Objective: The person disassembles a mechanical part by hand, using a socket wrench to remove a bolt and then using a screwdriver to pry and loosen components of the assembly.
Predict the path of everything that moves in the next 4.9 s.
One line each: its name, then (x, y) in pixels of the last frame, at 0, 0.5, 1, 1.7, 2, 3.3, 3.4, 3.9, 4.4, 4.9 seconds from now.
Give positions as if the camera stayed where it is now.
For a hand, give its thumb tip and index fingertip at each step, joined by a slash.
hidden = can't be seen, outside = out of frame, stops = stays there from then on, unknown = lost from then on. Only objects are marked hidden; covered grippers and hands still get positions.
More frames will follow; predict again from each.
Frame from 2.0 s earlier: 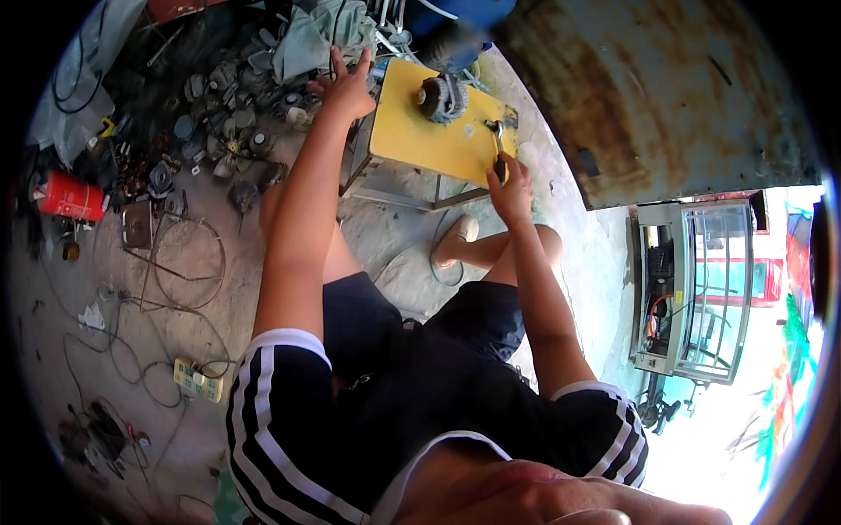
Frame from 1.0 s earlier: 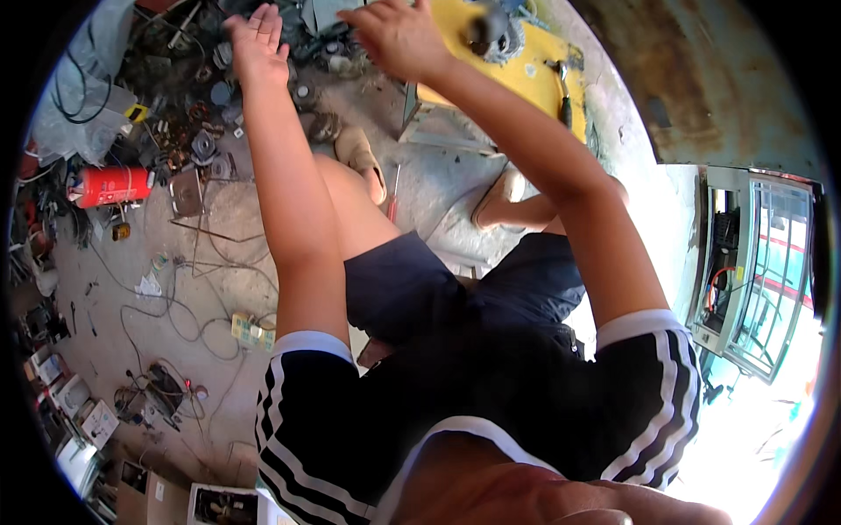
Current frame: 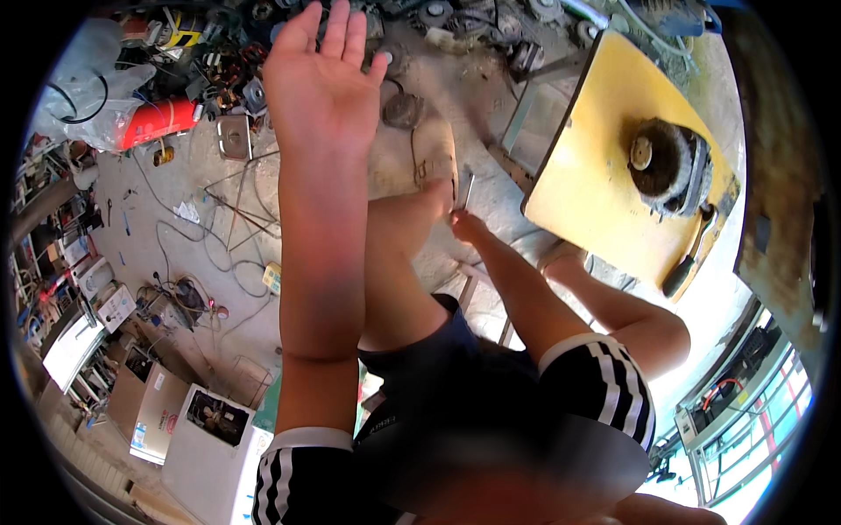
red-handled screwdriver: (467, 201) hidden hidden (788, 277) (773, 262) (738, 206) (736, 203) (730, 198) (727, 190) (728, 190)
gray metal alternator: (671, 167) (671, 167) (671, 167) (671, 167) (678, 166) (670, 158) (668, 157) (667, 155) (663, 148) (661, 147)
left hand: (307, 10)/(316, 2) outside outside (665, 163)/(652, 77) (653, 193)/(676, 102) (648, 194)/(679, 108) stops
right hand: (450, 223)/(453, 212) (488, 231)/(496, 216) (628, 273)/(630, 269) (801, 271)/(791, 253) (784, 257)/(779, 238) (756, 215)/(741, 202) (754, 212)/(741, 199) (751, 204)/(722, 200) (742, 201)/(736, 183) (743, 205)/(740, 187)

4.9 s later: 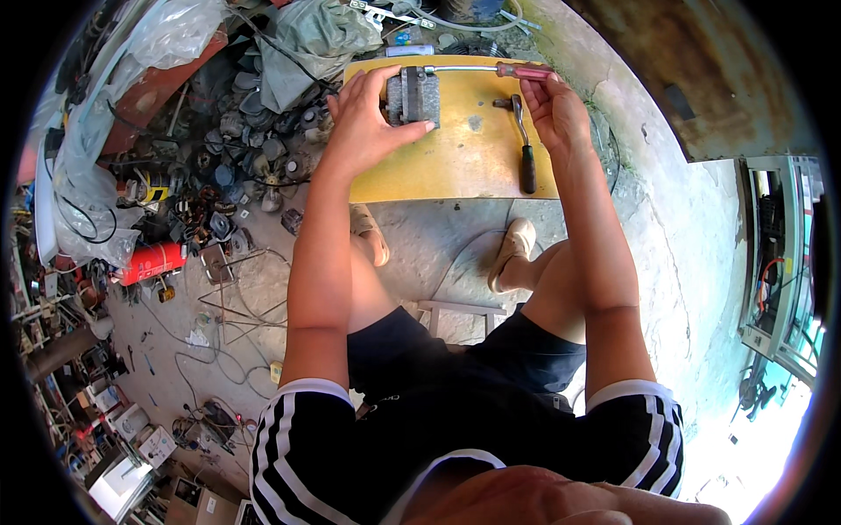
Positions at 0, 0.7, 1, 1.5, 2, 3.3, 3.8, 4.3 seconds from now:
red-handled screwdriver: (491, 70) (492, 72) (493, 70) (497, 64) (501, 63) (468, 59) (494, 61) (499, 63)
gray metal alternator: (413, 98) (412, 100) (413, 99) (418, 97) (426, 93) (393, 95) (425, 90) (427, 92)
left hand: (426, 131)/(395, 68) (425, 132)/(392, 70) (428, 132)/(393, 70) (430, 131)/(396, 71) (437, 131)/(400, 70) (264, 331)/(257, 331) (443, 103)/(390, 53) (439, 114)/(400, 69)
right hand: (552, 68)/(539, 60) (558, 66)/(543, 62) (557, 66)/(544, 60) (557, 64)/(549, 57) (559, 58)/(552, 57) (531, 54)/(523, 58) (554, 55)/(543, 66) (563, 57)/(549, 66)

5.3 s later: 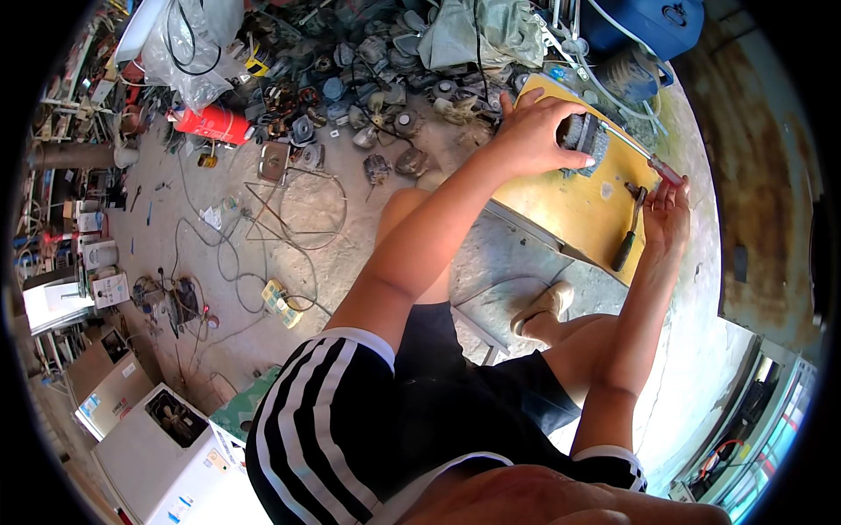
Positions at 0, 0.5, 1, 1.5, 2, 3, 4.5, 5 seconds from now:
gray metal alternator: (583, 142) (582, 143) (572, 141) (571, 142) (569, 142) (570, 142) (565, 138) (564, 138)

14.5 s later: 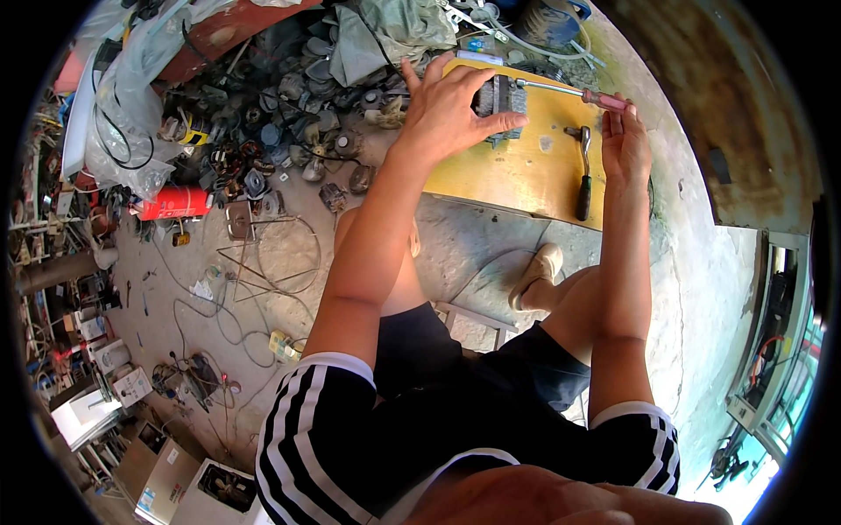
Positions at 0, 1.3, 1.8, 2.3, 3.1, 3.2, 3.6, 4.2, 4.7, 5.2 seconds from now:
left hand: (522, 130)/(491, 72) (514, 132)/(486, 75) (514, 133)/(488, 75) (512, 132)/(487, 75) (506, 138)/(487, 74) (504, 139)/(488, 75) unknown

